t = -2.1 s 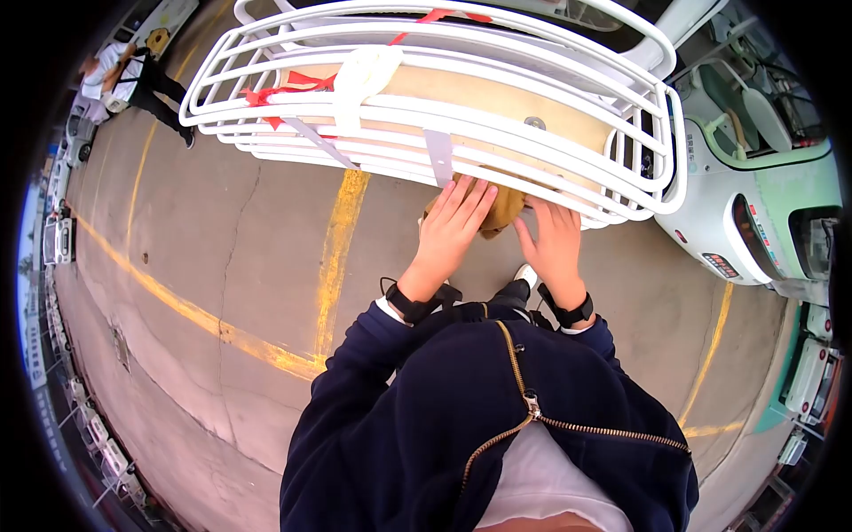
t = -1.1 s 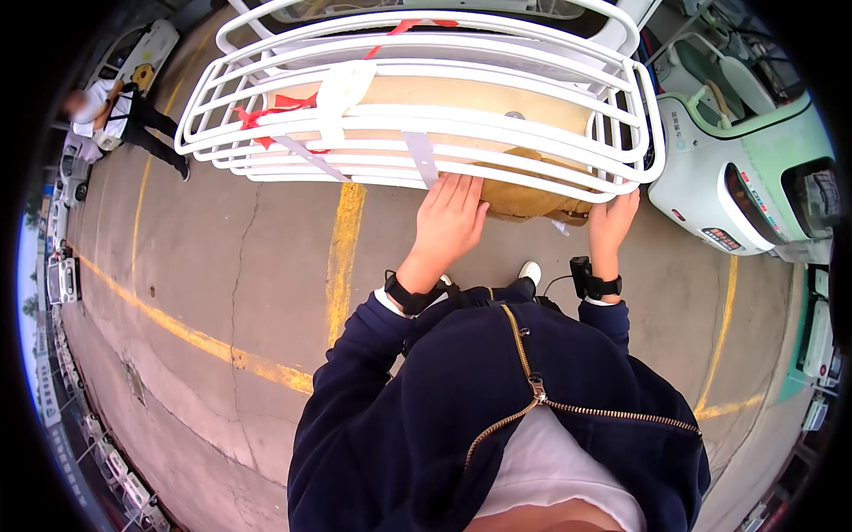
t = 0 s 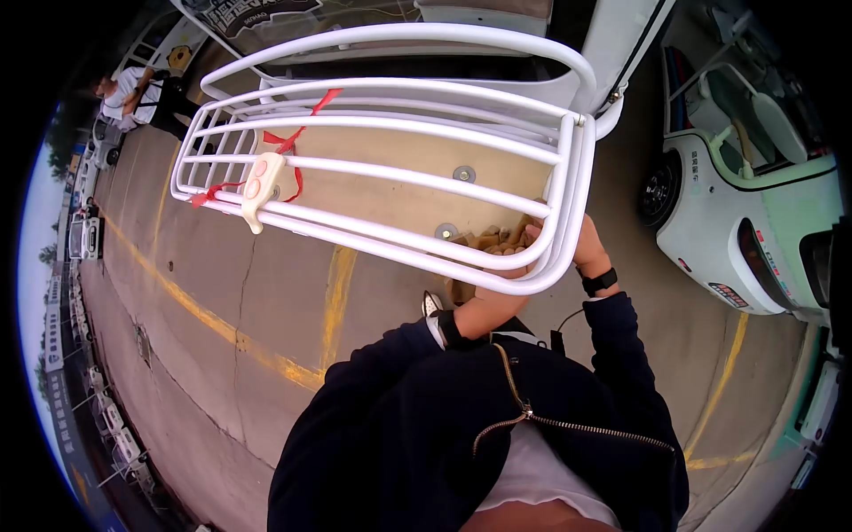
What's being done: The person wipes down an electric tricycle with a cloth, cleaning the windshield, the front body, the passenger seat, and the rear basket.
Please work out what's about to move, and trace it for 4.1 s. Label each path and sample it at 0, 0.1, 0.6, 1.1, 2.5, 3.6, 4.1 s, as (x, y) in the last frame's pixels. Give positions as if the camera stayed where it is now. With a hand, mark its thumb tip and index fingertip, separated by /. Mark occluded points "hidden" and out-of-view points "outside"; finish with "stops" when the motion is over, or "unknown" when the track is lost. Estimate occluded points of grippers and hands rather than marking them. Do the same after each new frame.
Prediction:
mustard-brown cloth: (490, 247) (485, 246) (476, 277) (429, 312) (257, 221) (228, 214) (221, 201)
left hand: (528, 266)/(528, 251) (535, 260)/(528, 249) (546, 250)/(541, 232) (429, 352)/(429, 339) (259, 230)/(247, 207) (228, 179)/(233, 166) (211, 157)/(213, 141)
right hand: (543, 232)/(533, 224) (543, 217)/(530, 213) (547, 224)/(540, 209) (462, 356)/(460, 340) (275, 254)/(257, 247) (240, 235)/(232, 228) (241, 222)/(240, 205)

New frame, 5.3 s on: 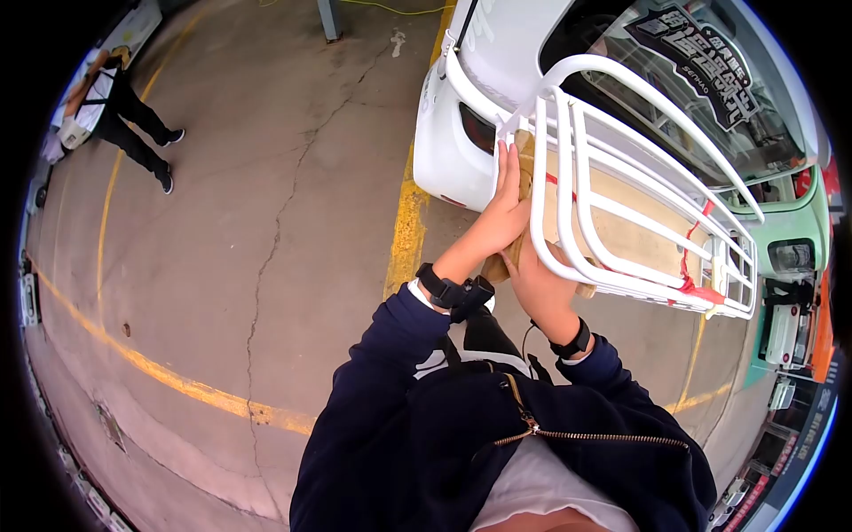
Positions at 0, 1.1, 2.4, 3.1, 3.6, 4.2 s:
mustard-brown cloth: (524, 193) (495, 247) (544, 199) (550, 270) (583, 288) (601, 306)
left hand: (540, 195)/(507, 143) (468, 242)/(440, 189) (526, 179)/(538, 146) (545, 284)/(551, 256) (574, 319)/(599, 296) (593, 332)/(603, 323)
right hand: (498, 250)/(529, 209) (506, 280)/(519, 248) (504, 264)/(522, 229) (574, 308)/(565, 295) (618, 323)/(618, 323) (623, 354)/(624, 354)

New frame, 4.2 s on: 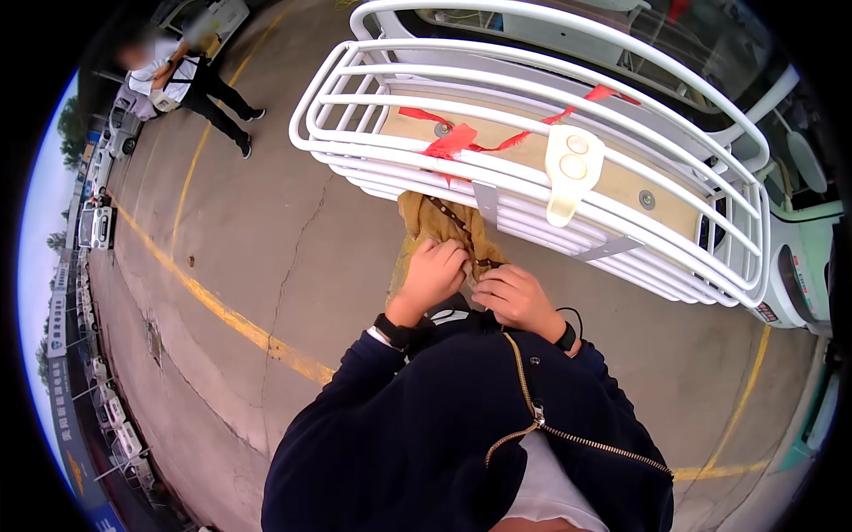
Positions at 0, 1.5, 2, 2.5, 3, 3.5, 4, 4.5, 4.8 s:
mustard-brown cloth: (449, 226) (515, 290) (494, 324) (487, 309) (577, 269) (601, 191) (607, 197) (603, 195) (641, 175)
left hand: (459, 267)/(465, 255) (503, 281)/(510, 249) (460, 324)/(464, 311) (419, 315)/(416, 245) (433, 169)/(482, 141) (469, 121)/(505, 97) (457, 181)/(514, 158) (443, 173)/(495, 168) (402, 109)/(462, 76)
right hand: (489, 301)/(481, 296) (535, 298)/(519, 285) (534, 322)/(512, 309) (592, 359)/(595, 336) (727, 291)/(746, 278) (745, 218)/(741, 193) (740, 250)/(730, 230) (712, 254)/(708, 236) (778, 240)/(783, 220)

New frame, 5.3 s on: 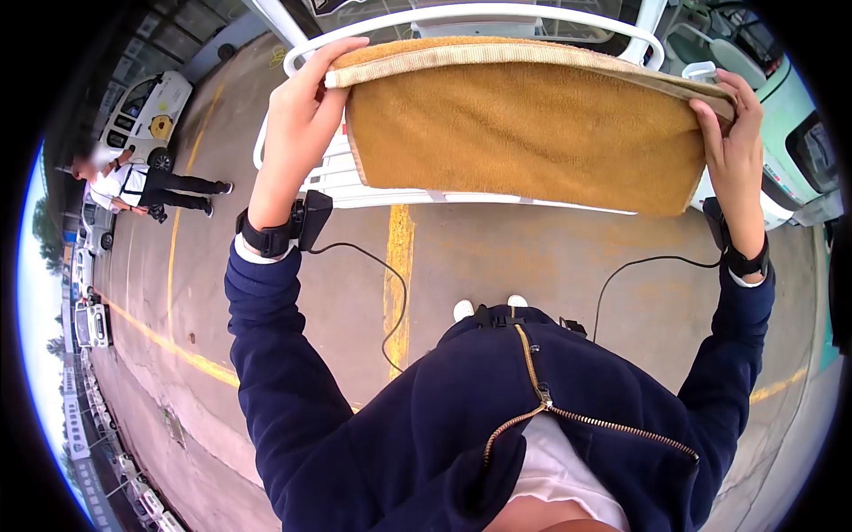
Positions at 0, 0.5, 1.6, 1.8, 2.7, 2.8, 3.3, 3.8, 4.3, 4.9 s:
mustard-brown cloth: (526, 122) (533, 119) (413, 116) (482, 126) (620, 210) (610, 212) (583, 196) (616, 215) (609, 209) (593, 220)
left hand: (344, 80)/(358, 46) (523, 138)/(506, 87) (375, 133)/(377, 118) (464, 161)/(475, 135) (615, 219)/(620, 198) (601, 222)/(603, 202) (575, 181)/(561, 176) (610, 239)/(597, 207) (599, 222)/(603, 204) (569, 234)/(558, 201)
right hand: (690, 101)/(719, 68) (584, 156)/(587, 108) (429, 161)/(424, 131) (517, 168)/(505, 157) (640, 234)/(644, 220) (632, 229)/(637, 213) (586, 196)/(587, 172) (642, 237)/(635, 221) (614, 239)/(620, 206) (613, 235)/(613, 206)

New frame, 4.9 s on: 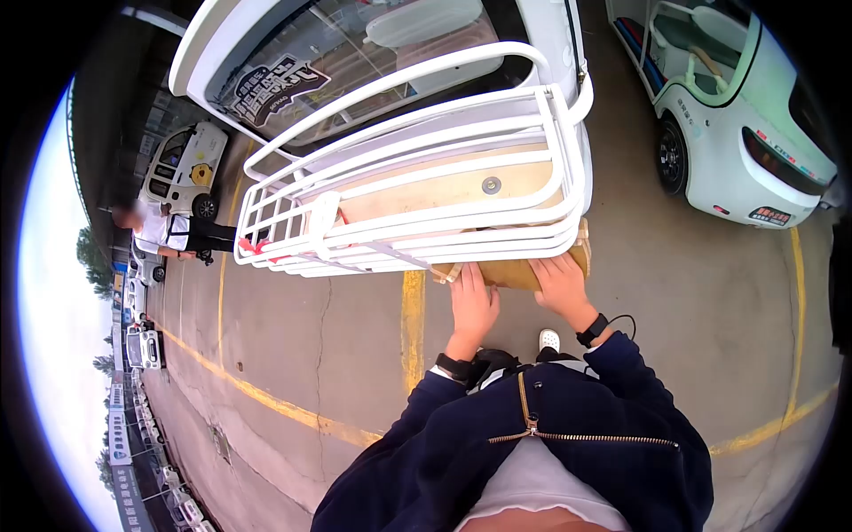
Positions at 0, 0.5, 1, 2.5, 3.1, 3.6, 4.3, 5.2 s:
mustard-brown cloth: (513, 271) (557, 213) (536, 216) (627, 58) (529, 126) (550, 164) (489, 202) (335, 240)
left hand: (491, 288)/(470, 258) (579, 247)/(563, 210) (575, 245)/(569, 216) (650, 122)/(650, 83) (575, 148)/(563, 119) (568, 205)/(577, 188) (501, 257)/(503, 239) (328, 258)/(318, 246)
right hand: (540, 285)/(530, 254) (571, 215)/(559, 192) (571, 197)/(556, 189) (636, 51)/(636, 38) (555, 137)/(534, 113) (590, 177)/(569, 146) (533, 222)/(513, 194) (330, 258)/(303, 223)

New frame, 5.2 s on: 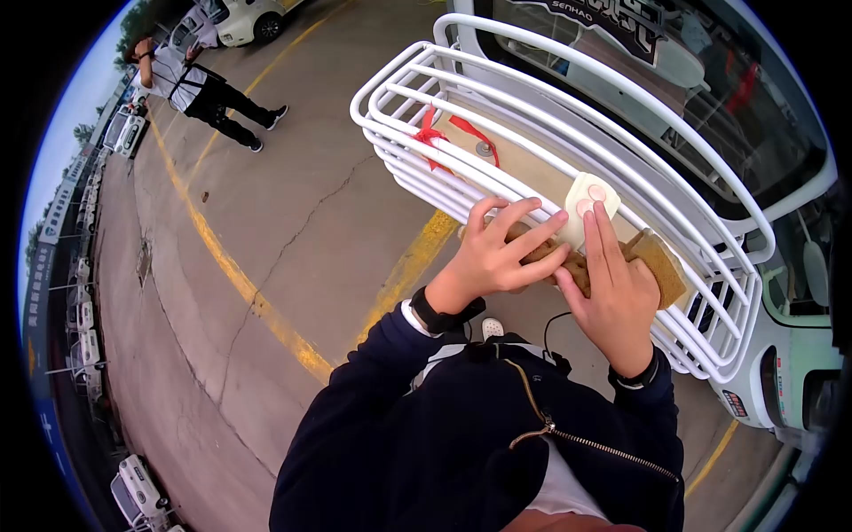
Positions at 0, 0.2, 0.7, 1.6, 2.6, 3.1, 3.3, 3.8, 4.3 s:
mustard-brown cloth: (599, 266) (595, 258) (574, 293) (565, 287) (635, 210) (619, 169) (597, 232) (579, 150) (541, 126)
white wire basket lid with latch: (559, 160) (559, 160) (559, 160) (561, 168) (630, 53) (618, 49) stops
left hand: (543, 252)/(559, 240) (553, 251)/(564, 241) (542, 247)/(566, 240) (540, 248)/(563, 239) (604, 210)/(612, 147) (567, 191)/(602, 170) (566, 200)/(596, 196) (533, 169)/(554, 145) (509, 157)/(505, 163)
right hand: (565, 269)/(594, 220) (555, 257)/(591, 190) (560, 259)/(589, 218) (585, 270)/(599, 207) (680, 49)/(684, 45) (620, 122)/(615, 102) (608, 230)/(615, 207) (619, 161)/(586, 144) (579, 123)/(553, 101)

